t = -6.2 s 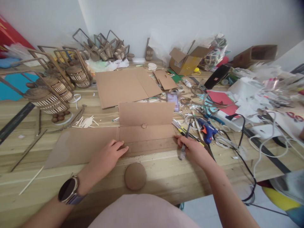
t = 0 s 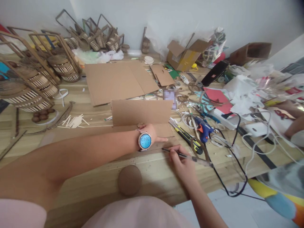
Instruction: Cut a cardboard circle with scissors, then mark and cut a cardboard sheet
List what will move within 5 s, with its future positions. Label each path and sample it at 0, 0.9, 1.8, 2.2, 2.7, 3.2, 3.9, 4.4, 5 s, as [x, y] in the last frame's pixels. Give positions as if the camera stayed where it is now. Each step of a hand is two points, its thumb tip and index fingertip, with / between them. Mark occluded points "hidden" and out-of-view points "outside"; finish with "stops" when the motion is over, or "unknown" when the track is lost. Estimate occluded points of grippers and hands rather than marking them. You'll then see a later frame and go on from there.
black and clear pen: [185, 156] [171, 158] [178, 159] [177, 157] [150, 167] [131, 164] [146, 159] [154, 161] [129, 162]
left hand: [156, 140]/[156, 135] [158, 142]/[158, 136] [133, 146]/[153, 140] [110, 152]/[130, 147] stops
right hand: [171, 149]/[169, 153] [156, 151]/[155, 158] [170, 149]/[165, 143] [169, 148]/[165, 143] [133, 159]/[129, 157] [116, 161]/[115, 163] [131, 155]/[131, 160] [138, 156]/[137, 160] [115, 160]/[113, 162]

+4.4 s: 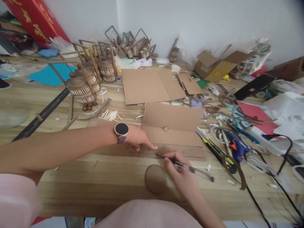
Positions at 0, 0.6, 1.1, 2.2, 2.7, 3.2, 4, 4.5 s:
black and clear pen: [184, 167] [158, 161] [229, 168] [195, 159] [199, 157] [198, 154] [179, 168] [180, 166]
narrow cardboard strip: [164, 150] [164, 150] [164, 149] [159, 146] [161, 145] [159, 141] [146, 156] [146, 152]
long cardboard sheet with flap: [149, 134] [149, 134] [149, 134] [146, 134] [147, 134] [165, 137] [166, 140] [166, 140]
left hand: [136, 148]/[155, 149] [137, 149]/[156, 149] [136, 148]/[154, 149] [89, 136]/[85, 132] [80, 133]/[82, 135] [97, 146]/[99, 140] [115, 160]/[124, 153] [111, 154]/[120, 150]
right hand: [167, 157]/[165, 161] [144, 156]/[142, 158] [209, 159]/[207, 164] [188, 151]/[184, 150] [192, 147]/[190, 148] [189, 146]/[188, 146] [172, 162]/[171, 157] [174, 157]/[172, 154]

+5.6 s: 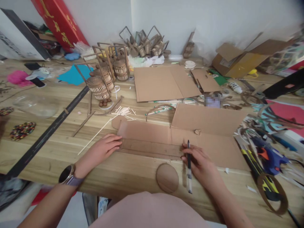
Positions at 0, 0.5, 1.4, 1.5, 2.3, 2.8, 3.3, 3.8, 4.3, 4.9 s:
black and clear pen: [189, 166] [189, 166] [188, 165] [188, 165] [187, 165] [187, 165] [188, 165] [179, 161] [132, 152] [138, 156]
left hand: [118, 146]/[123, 144] [117, 146]/[122, 145] [115, 146]/[120, 145] [114, 146]/[120, 144] [121, 148]/[120, 146] [122, 147]/[126, 148] [121, 141]/[133, 148] [121, 144]/[132, 150] [121, 143]/[123, 151] [121, 145]/[129, 150]
right hand: [184, 156]/[181, 154] [183, 156]/[181, 154] [183, 155]/[180, 152] [182, 155]/[180, 152] [183, 154]/[180, 153] [183, 155]/[179, 152] [184, 155]/[180, 152] [158, 150]/[154, 149] [118, 151]/[117, 151] [123, 151]/[118, 153]

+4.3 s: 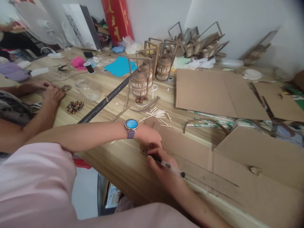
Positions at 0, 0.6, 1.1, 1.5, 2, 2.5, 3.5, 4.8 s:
black and clear pen: [164, 163] [176, 175] [211, 187] [211, 192] [211, 193] [225, 198] [242, 211] [239, 210]
narrow cardboard strip: [183, 168] [184, 168] [180, 165] [180, 163] [179, 164] [177, 164] [184, 167] [182, 165]
left hand: [150, 147]/[152, 157] [149, 149]/[158, 158] [148, 153]/[164, 156] [147, 150]/[163, 148] [154, 147]/[160, 147] [149, 146]/[158, 148] [150, 146]/[157, 149] [149, 143]/[157, 147]
right hand: [150, 156]/[148, 156] [157, 160]/[150, 159] [197, 177]/[194, 167] [198, 178]/[193, 170] [198, 178]/[193, 171] [210, 182]/[203, 175] [222, 191]/[215, 183] [221, 190]/[214, 183]

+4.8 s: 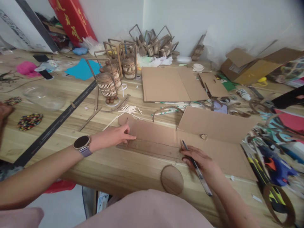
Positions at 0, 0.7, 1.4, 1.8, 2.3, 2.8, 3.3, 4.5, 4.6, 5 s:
black and clear pen: [196, 167] [197, 168] [197, 168] [196, 167] [197, 167] [161, 167] [138, 155] [149, 161] [155, 163] [169, 167]
left hand: [125, 138]/[134, 140] [126, 138]/[135, 139] [123, 137]/[136, 139] [123, 138]/[141, 146] [131, 142]/[146, 146] [129, 141]/[146, 146] [130, 140]/[146, 148] [130, 142]/[145, 147] [130, 142]/[146, 147] [130, 141]/[150, 147]
right hand: [185, 158]/[180, 155] [185, 159]/[181, 155] [185, 158]/[180, 154] [185, 158]/[181, 154] [186, 157]/[181, 154] [144, 159]/[137, 158] [126, 151]/[120, 149] [139, 154]/[134, 155] [145, 155]/[140, 156] [155, 158]/[151, 158]

